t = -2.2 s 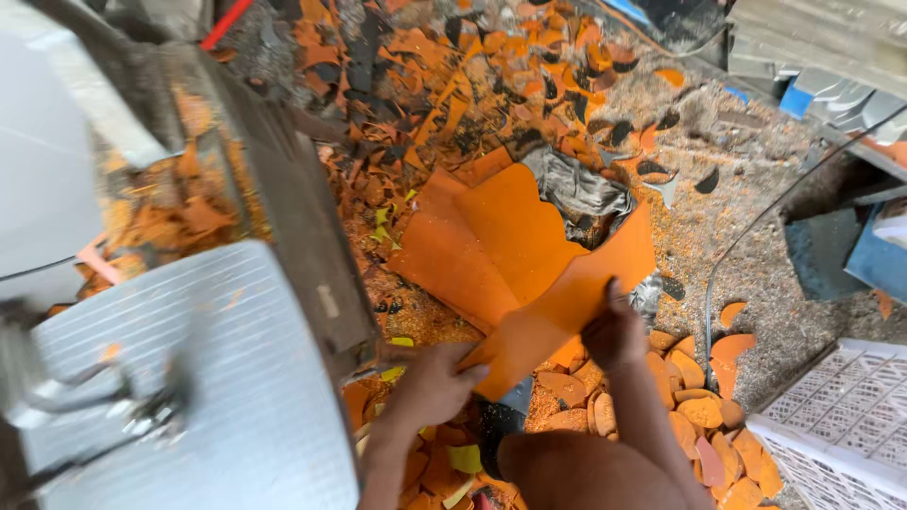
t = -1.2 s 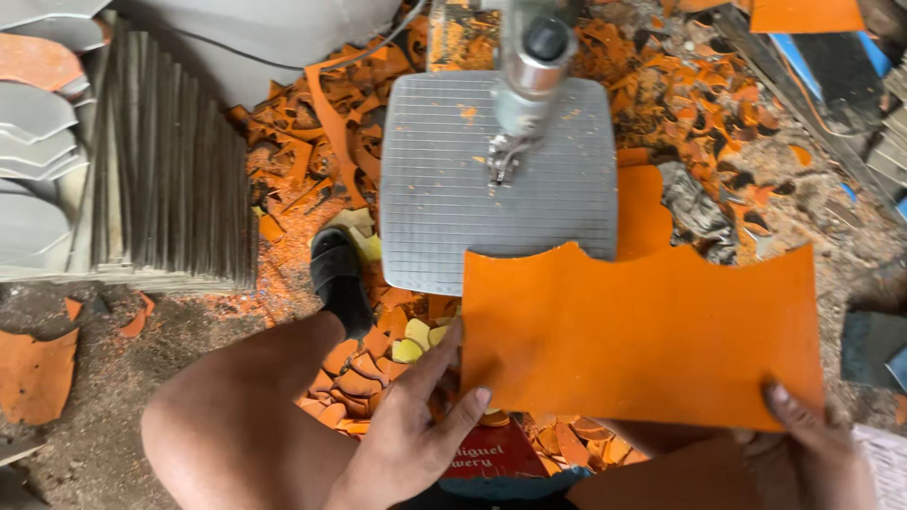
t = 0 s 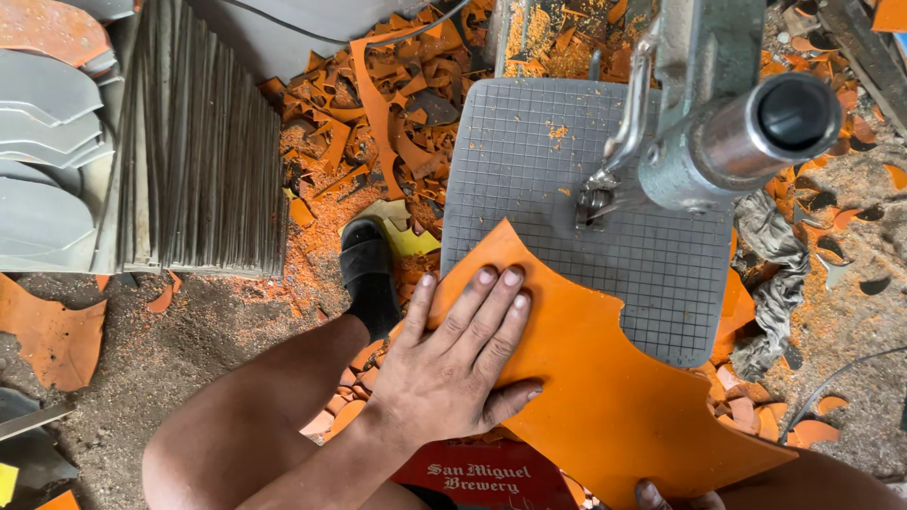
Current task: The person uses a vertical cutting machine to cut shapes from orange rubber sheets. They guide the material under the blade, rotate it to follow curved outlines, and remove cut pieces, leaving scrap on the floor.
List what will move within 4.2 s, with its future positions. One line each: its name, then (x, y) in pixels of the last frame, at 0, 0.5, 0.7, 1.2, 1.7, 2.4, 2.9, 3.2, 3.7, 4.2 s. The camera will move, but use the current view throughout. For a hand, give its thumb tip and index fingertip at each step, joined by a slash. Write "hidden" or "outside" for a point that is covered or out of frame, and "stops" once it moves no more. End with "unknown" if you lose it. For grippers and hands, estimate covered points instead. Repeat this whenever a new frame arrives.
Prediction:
orange rubber sheet: (595, 382) (711, 379) (728, 311) (739, 207) (708, 239) (696, 245) (690, 246) (687, 247) (764, 224) (774, 269)
left hand: (547, 382)/(525, 289) (656, 389)/(605, 301) (582, 393)/(592, 315) (634, 372)/(627, 282) (660, 373)/(644, 278) (669, 368)/(643, 264) (649, 410)/(634, 310) (651, 416)/(635, 310) (658, 407)/(619, 301) (597, 350)/(593, 289)
right hand: (714, 447)/(728, 413) (672, 416)/(695, 352) (647, 357)/(649, 280) (639, 281)/(652, 193) (651, 246)/(645, 196) (651, 228)/(646, 168) (642, 219)/(649, 166) (641, 218)/(656, 164) (648, 224)/(677, 200) (661, 242)/(713, 186)

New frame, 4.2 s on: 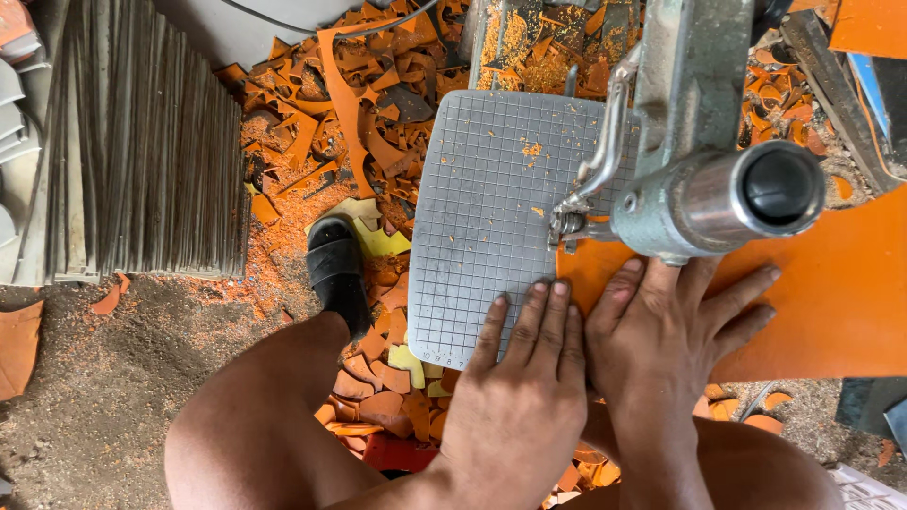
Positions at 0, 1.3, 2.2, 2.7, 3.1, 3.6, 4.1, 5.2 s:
orange rubber sheet: (737, 297) (571, 387) (556, 374) (566, 368) (563, 369) (552, 360) (535, 343) (478, 283)
left hand: (567, 372)/(565, 310) (512, 344)/(485, 278) (560, 396)/(518, 310) (563, 369)/(527, 291) (552, 338)/(521, 261) (536, 305)/(523, 231) (527, 272)/(533, 191) (567, 396)/(509, 308)
right hand: (632, 263)/(683, 209) (562, 404)/(589, 349) (586, 376)/(583, 324) (596, 357)/(591, 306) (595, 348)/(591, 289) (583, 327)/(596, 268) (578, 309)/(604, 252) (560, 317)/(593, 262)

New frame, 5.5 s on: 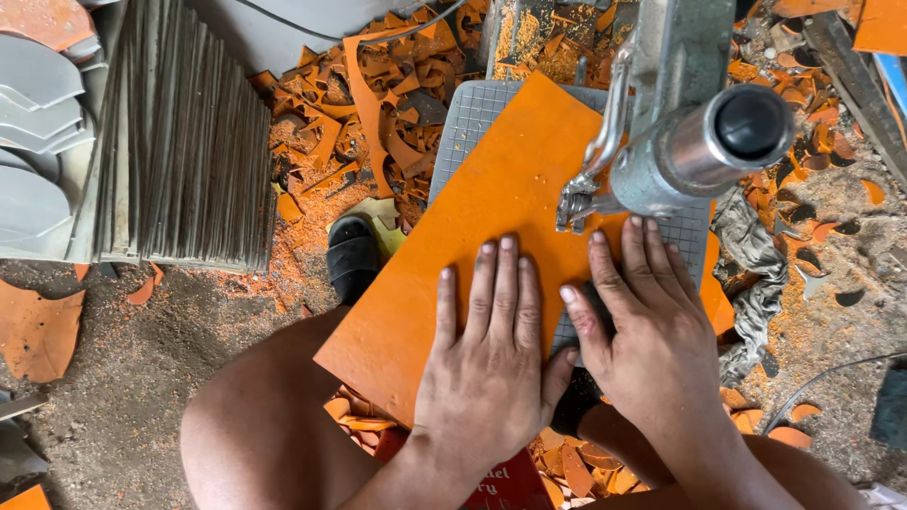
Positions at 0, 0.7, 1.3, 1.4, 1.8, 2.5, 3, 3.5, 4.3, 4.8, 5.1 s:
orange rubber sheet: (482, 255) (494, 197) (513, 174) (519, 158) (525, 127) (531, 107) (531, 88) (511, 94) (490, 86) (477, 275) (544, 310)
left hand: (572, 351)/(518, 259) (523, 300)/(525, 200) (505, 265)/(540, 169) (504, 252)/(529, 131) (498, 233)/(509, 138) (510, 187)/(525, 119) (513, 175)/(535, 127) (462, 216)/(464, 181) (492, 175)/(503, 108) (435, 301)/(418, 211) (503, 251)/(511, 215)
right hand: (570, 294)/(599, 241) (606, 298)/(611, 256) (634, 296)/(627, 272) (627, 286)/(620, 255) (614, 280)/(625, 245) (611, 263)/(614, 216) (614, 252)/(624, 210) (620, 289)/(627, 255) (689, 312)/(673, 290) (547, 375)/(553, 286) (588, 370)/(615, 299)

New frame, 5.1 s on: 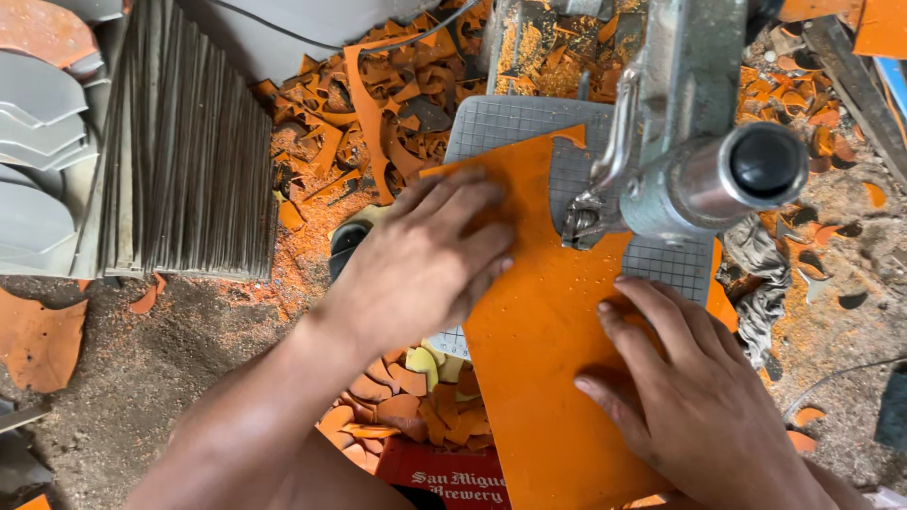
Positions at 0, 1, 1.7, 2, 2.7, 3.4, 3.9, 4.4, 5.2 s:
orange rubber sheet: (546, 326) (555, 325) (544, 321) (543, 317) (546, 320) (605, 327) (637, 310) (655, 288) (632, 225)
left hand: (504, 267)/(512, 232) (541, 246)/(556, 193) (540, 235)/(575, 175) (531, 240)/(582, 182) (538, 232)/(592, 171) (540, 219)/(551, 147) (538, 221)/(527, 140) (541, 225)/(501, 151) (542, 284)/(507, 195)
right hand: (590, 385)/(616, 312) (542, 408)/(586, 317) (524, 397)/(579, 312) (512, 394)/(570, 305) (529, 383)/(575, 305) (630, 312)/(627, 268) (685, 239)/(688, 234) (678, 209)/(670, 154) (649, 238)/(651, 214)

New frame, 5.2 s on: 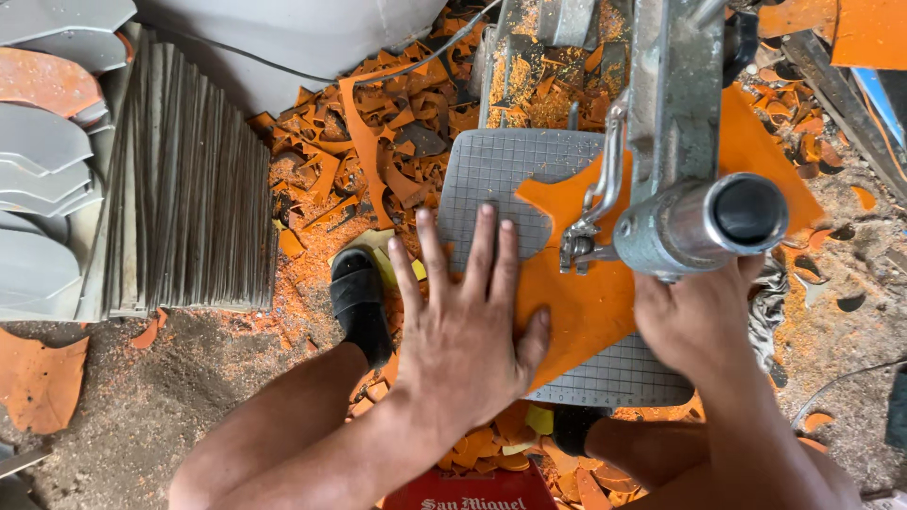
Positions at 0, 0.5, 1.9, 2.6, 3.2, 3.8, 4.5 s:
orange rubber sheet: (624, 248) (597, 216) (571, 173) (562, 159) (550, 137) (545, 121) (515, 124)
left hand: (538, 310)/(500, 224) (529, 297)/(520, 213) (536, 246)/(512, 172) (537, 237)/(499, 161) (539, 216)/(495, 149) (539, 210)/(507, 139) (528, 196)/(528, 124)
right hand: (641, 258)/(642, 236) (623, 213)/(621, 179) (625, 122)/(627, 62) (574, 99)/(555, 71) (564, 77)/(544, 49) (590, 2)/outside (606, 205)/(614, 192)

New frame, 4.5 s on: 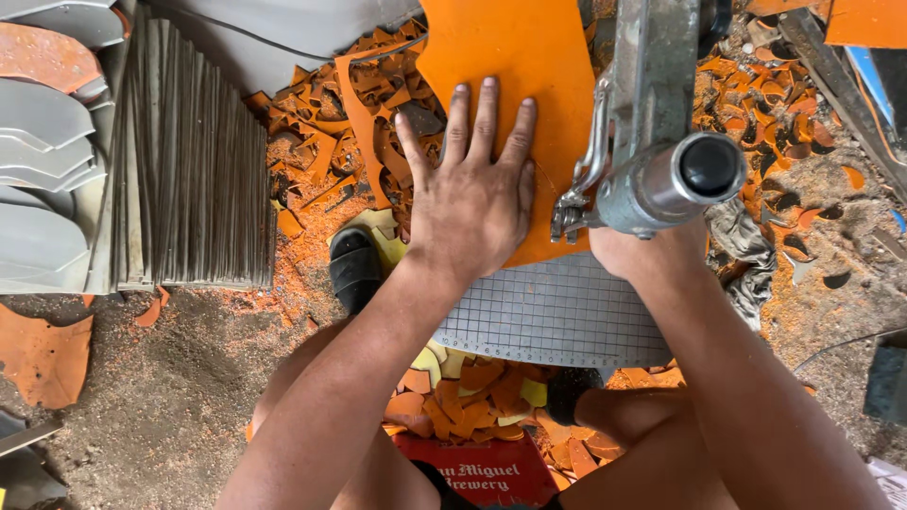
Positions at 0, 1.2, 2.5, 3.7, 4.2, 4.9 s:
orange rubber sheet: (510, 99) (421, 130) (366, 293) (380, 302) (386, 306) (381, 286)
curved orange rubber cutout: hidden hidden (510, 240) (522, 255) (527, 254) (525, 235)
left hand: (523, 169)/(523, 98) (514, 172)/(483, 104) (508, 259)/(474, 175) (518, 285)/(484, 200) (529, 285)/(498, 201) (528, 267)/(487, 178)
right hand: (598, 179)/(606, 167) (575, 87)/(587, 103) (560, 318)/(565, 269) (590, 317)/(576, 300) (606, 303)/(593, 283) (603, 286)/(592, 270)

